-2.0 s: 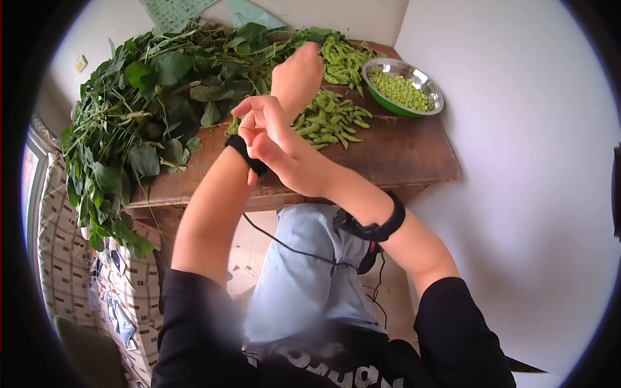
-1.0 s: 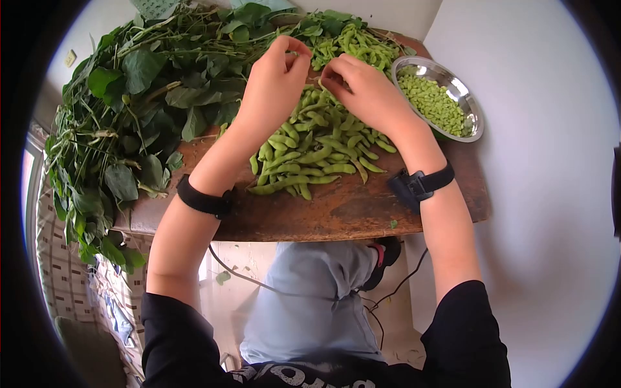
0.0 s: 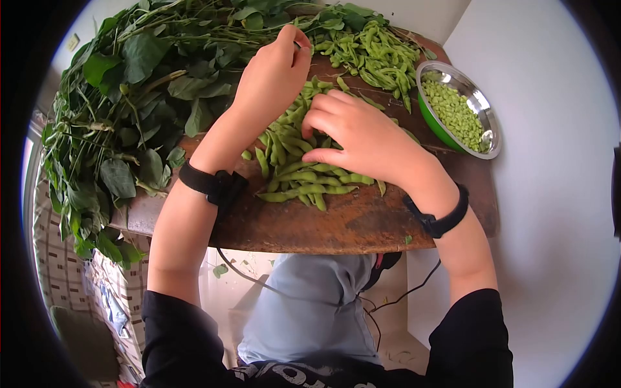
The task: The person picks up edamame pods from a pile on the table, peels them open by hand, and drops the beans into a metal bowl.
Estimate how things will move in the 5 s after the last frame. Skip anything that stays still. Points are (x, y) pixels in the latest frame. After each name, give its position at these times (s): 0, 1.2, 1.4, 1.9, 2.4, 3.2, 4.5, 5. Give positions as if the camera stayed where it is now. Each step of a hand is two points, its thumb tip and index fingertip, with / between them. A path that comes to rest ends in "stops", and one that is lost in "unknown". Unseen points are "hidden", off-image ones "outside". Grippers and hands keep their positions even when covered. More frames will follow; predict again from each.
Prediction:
green edamame pod: hidden (350, 56) (349, 58) (350, 62) (333, 57) (346, 80) (356, 65) (367, 65)
left hand: (305, 50)/(301, 44) (343, 48)/(343, 54) (345, 58)/(335, 65) (345, 66)/(338, 82) (329, 55)/(326, 82) (349, 65)/(347, 94) (348, 64)/(349, 87) (353, 63)/(360, 88)
right hand: (312, 154)/(319, 134) (356, 74)/(367, 67) (351, 76)/(364, 67) (353, 76)/(363, 67) (374, 64)/(383, 61) (356, 76)/(359, 66) (368, 63)/(363, 71) (388, 61)/(372, 66)

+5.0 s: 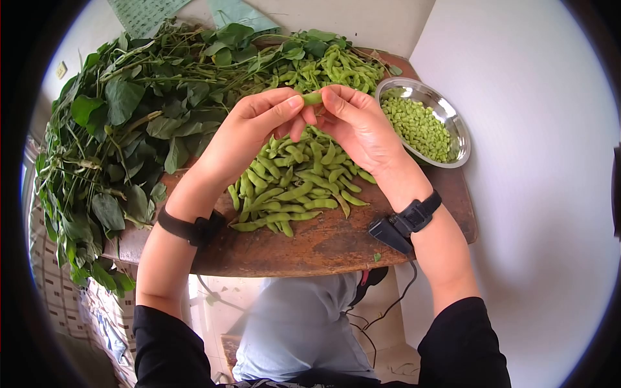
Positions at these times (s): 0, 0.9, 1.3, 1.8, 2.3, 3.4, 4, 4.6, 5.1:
green edamame pod: (311, 98) (321, 97) (307, 91) (305, 96) (307, 99) (309, 92) (306, 103) (302, 101) (300, 104)
left hand: (297, 99)/(307, 120) (311, 99)/(321, 121) (301, 103)/(296, 98) (299, 106)/(289, 104) (302, 116)/(292, 118) (297, 98)/(301, 124) (298, 110)/(286, 123) (299, 108)/(289, 128) (299, 112)/(294, 125)
right hand: (330, 91)/(318, 98) (340, 88)/(320, 88) (322, 89)/(310, 93) (317, 95)/(310, 97) (324, 98)/(325, 101) (325, 100)/(326, 99) (327, 86)/(320, 83) (305, 110)/(307, 92) (308, 107)/(303, 98)

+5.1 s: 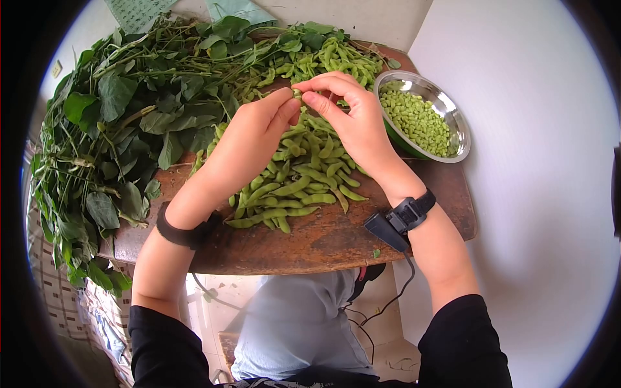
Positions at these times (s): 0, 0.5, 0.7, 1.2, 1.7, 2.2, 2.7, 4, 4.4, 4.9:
green edamame pod: (297, 95) (303, 99) (305, 102) (309, 105) (302, 89) (300, 93) (301, 92) (310, 101) (306, 101) (306, 96)
left hand: (296, 103)/(291, 117) (300, 111)/(291, 119) (304, 111)/(294, 116) (307, 115)/(299, 116) (299, 99)/(303, 108) (301, 111)/(292, 109) (298, 107)/(291, 98) (303, 100)/(301, 105) (300, 100)/(297, 101) (299, 104)/(295, 100)
right hand: (306, 98)/(301, 89) (354, 63)/(356, 65) (400, 82)/(401, 79) (320, 106)/(318, 95) (318, 93)/(323, 87) (314, 100)/(315, 97) (309, 98)/(309, 97) (313, 96)/(311, 85) (310, 97)/(311, 88) (311, 96)/(315, 96)

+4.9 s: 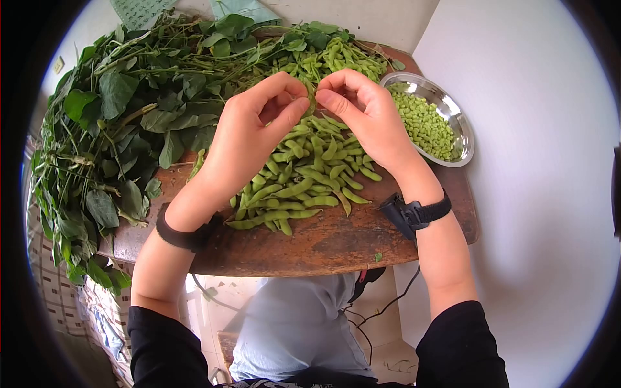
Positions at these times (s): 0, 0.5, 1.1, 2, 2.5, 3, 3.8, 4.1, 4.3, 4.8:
right hand: (316, 97)/(320, 98) (400, 94)/(409, 93) (317, 98)/(310, 81) (318, 97)/(316, 89) (313, 101)/(309, 93) (314, 99)/(306, 90) (321, 99)/(312, 80) (312, 101)/(311, 81) (315, 100)/(308, 80) (328, 90)/(317, 77)

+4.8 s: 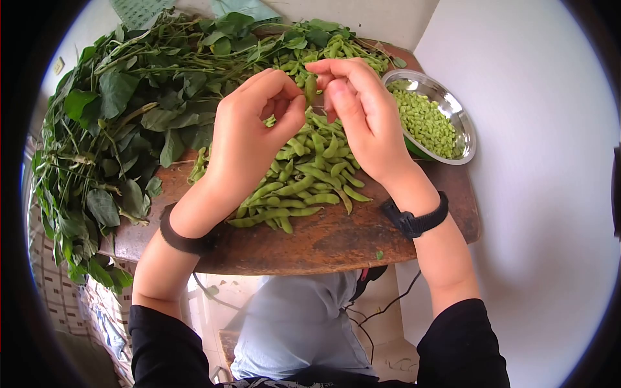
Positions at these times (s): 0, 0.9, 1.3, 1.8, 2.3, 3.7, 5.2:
green edamame pod: (310, 87) (315, 94) (312, 93) (318, 92) (317, 92) (318, 108) (327, 94)
left hand: (299, 104)/(291, 102) (305, 105)/(302, 104) (303, 91)/(301, 100) (302, 86)/(299, 94) (308, 97)/(302, 105) (302, 94)/(287, 119) (308, 101)/(300, 94)
right hand: (328, 88)/(317, 75) (323, 97)/(313, 81) (320, 99)/(317, 75) (314, 95)/(322, 76) (322, 86)/(319, 93) (315, 117)/(320, 105) (319, 102)/(319, 93)

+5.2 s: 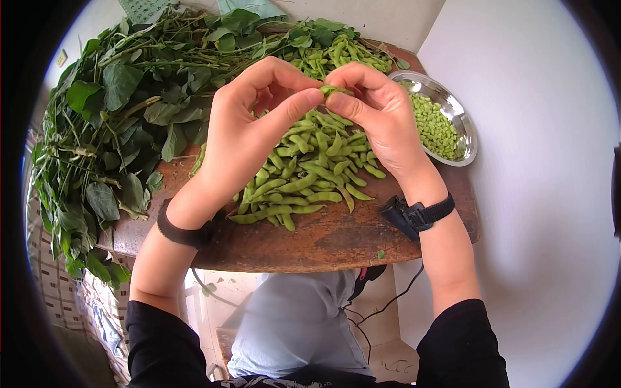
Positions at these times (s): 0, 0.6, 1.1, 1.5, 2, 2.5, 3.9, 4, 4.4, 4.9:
green edamame pod: (335, 92) (320, 92) (317, 93) (319, 94) (319, 96) (306, 92) hidden hidden hidden hidden
green edamame pod: hidden hidden hidden hidden hidden hidden hidden hidden (295, 68) (300, 87)
left hand: (316, 98)/(308, 91) (302, 78)/(301, 90) (308, 88)/(302, 100) (311, 94)/(299, 105) (311, 89)/(307, 104) (295, 81)/(291, 97) (240, 60)/(259, 69) (240, 58)/(257, 67) (277, 67)/(294, 84) (294, 98)/(280, 99)
right hand: (327, 99)/(327, 91) (317, 106)/(315, 91) (313, 103)/(320, 92) (320, 101)/(317, 96) (320, 105)/(329, 96) (399, 55)/(404, 57) (255, 157)/(259, 142) (252, 154)/(256, 141) (301, 57)/(302, 57) (305, 74)/(310, 100)

